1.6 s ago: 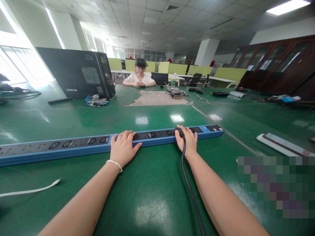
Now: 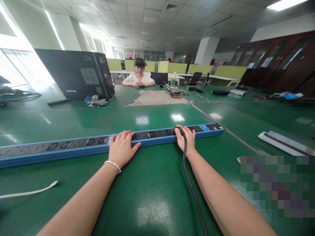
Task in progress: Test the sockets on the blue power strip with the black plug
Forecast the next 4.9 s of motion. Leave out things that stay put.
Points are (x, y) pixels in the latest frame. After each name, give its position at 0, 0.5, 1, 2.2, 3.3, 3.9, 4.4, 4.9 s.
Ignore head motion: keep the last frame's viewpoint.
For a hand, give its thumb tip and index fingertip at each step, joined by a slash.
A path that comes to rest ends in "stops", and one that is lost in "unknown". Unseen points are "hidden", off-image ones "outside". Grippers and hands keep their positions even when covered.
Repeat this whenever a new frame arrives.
black plug with power cord: (180, 130) (199, 123) (201, 127) stops
right hand: (176, 130)/(175, 127) (204, 122)/(197, 121) (202, 124)/(202, 124) (201, 125)/(201, 123) (199, 127)/(199, 124) (201, 130)/(201, 125) (201, 127)/(199, 124) (203, 133)/(202, 125)

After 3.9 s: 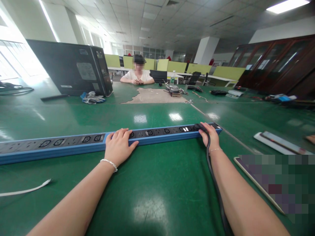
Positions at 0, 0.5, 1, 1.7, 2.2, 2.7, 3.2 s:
black plug with power cord: (198, 127) (198, 127) (198, 127) (198, 127) (198, 127) (198, 126) (213, 116)
right hand: (199, 130)/(199, 124) (199, 127)/(197, 123) (201, 132)/(201, 124) (201, 131)/(200, 124) (202, 132)/(199, 124) (199, 128)/(200, 131) (216, 119)/(214, 123)

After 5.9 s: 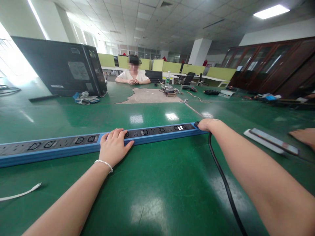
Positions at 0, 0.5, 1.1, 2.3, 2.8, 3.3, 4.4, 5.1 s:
black plug with power cord: (197, 125) (199, 124) (205, 119) (193, 125) (191, 125) hidden (192, 125) (189, 119)
right hand: (196, 125)/(197, 126) (198, 125)/(202, 128) (204, 121)/(203, 125) (191, 126)/(195, 129) (192, 129)/(197, 134) unknown

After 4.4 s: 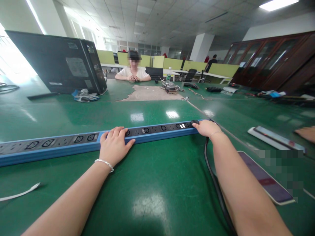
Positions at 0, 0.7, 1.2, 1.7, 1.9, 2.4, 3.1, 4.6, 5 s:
black plug with power cord: (195, 123) (191, 117) (174, 125) stops
right hand: (193, 124)/(199, 128) (192, 117)/(192, 126) (173, 125)/(177, 133) (170, 125)/(175, 133) (170, 126)/(175, 133) (171, 124)/(173, 135) (174, 120)/(173, 131) (174, 129)/(174, 122) (175, 129)/(176, 123)

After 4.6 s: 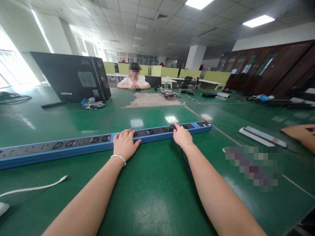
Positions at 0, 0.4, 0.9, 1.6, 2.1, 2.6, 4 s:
black plug with power cord: (173, 127) (173, 128) (173, 128) (172, 127) (170, 123) (144, 128) (142, 128)
left hand: (139, 139)/(135, 132) (139, 139)/(135, 132) (139, 139)/(135, 132) (139, 139)/(135, 131) (136, 142)/(133, 132) (138, 145)/(137, 139) (137, 143)/(139, 142)
right hand: (174, 130)/(174, 124) (175, 129)/(175, 125) (175, 128)/(176, 126) (175, 129)/(177, 132) (172, 126)/(172, 133) (148, 129)/(148, 137) (145, 134)/(146, 140)

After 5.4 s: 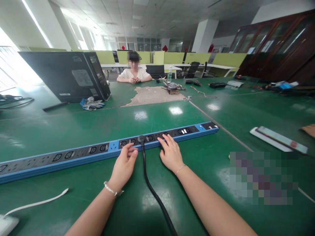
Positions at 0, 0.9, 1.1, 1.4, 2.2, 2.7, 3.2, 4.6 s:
black plug with power cord: (142, 139) (143, 139) (143, 140) (143, 140) (143, 140) (143, 140) (144, 135) (110, 145)
left hand: (136, 150)/(135, 146) (144, 138)/(147, 146) (144, 138)/(147, 148) (144, 138)/(147, 146) (144, 139)/(148, 145) (144, 139)/(148, 146) (144, 133)/(148, 140) (110, 142)/(109, 151)

